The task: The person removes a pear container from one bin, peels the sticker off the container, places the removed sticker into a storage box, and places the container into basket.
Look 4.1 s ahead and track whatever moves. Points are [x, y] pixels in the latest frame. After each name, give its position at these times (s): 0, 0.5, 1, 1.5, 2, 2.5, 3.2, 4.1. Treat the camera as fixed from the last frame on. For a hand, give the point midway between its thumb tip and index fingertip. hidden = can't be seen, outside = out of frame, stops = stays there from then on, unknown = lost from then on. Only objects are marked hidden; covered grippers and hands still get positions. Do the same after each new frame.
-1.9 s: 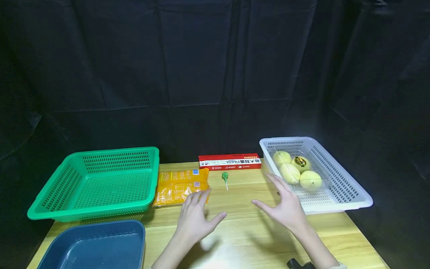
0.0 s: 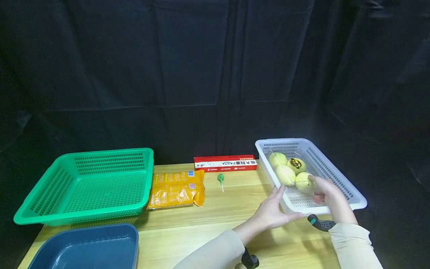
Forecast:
clear plastic container of pears: [292, 171] [292, 171] [296, 171] [300, 166] [303, 169] [300, 181] [272, 183] [224, 202]
round black and gold sticker: [296, 164] [295, 163] [300, 164] [304, 158] [308, 160] [305, 171] [274, 173] [226, 193]
left hand: [296, 193] [296, 192] [294, 190] [294, 191] [279, 171] [276, 157] [251, 177] [210, 206]
right hand: [318, 178] [316, 176] [330, 174] [332, 171] [344, 171] [341, 177] [314, 177] [266, 197]

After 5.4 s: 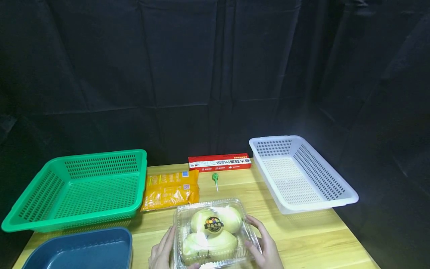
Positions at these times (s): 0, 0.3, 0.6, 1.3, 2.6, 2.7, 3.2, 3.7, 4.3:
right hand: [252, 222] [253, 220] [261, 211] [227, 207] [227, 221] [227, 221] [228, 220] [229, 218] [232, 214]

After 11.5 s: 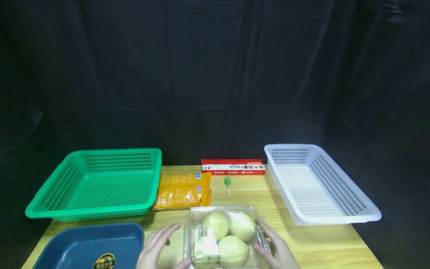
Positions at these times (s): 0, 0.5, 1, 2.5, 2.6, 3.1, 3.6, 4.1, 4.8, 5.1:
clear plastic container of pears: [225, 238] [225, 238] [224, 238] [224, 236] [224, 236] [223, 231] [204, 221] [165, 202] [117, 179] [109, 175]
left hand: [194, 235] [207, 234] [204, 241] [203, 239] [202, 238] [199, 231] [184, 220] [146, 204] [105, 183] [98, 177]
right hand: [261, 225] [260, 228] [259, 234] [260, 235] [261, 234] [261, 231] [242, 221] [206, 200] [164, 177] [154, 173]

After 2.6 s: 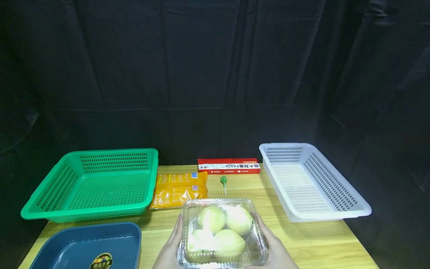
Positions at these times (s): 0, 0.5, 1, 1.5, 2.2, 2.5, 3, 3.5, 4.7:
clear plastic container of pears: [220, 233] [219, 228] [201, 219] [162, 202] [114, 179] [106, 175] [100, 173] [101, 175] hidden
left hand: [199, 236] [196, 229] [181, 218] [143, 204] [102, 184] [95, 178] [89, 175] [92, 175] unknown
right hand: [256, 230] [256, 227] [237, 219] [203, 199] [161, 177] [151, 173] [142, 171] [141, 176] unknown

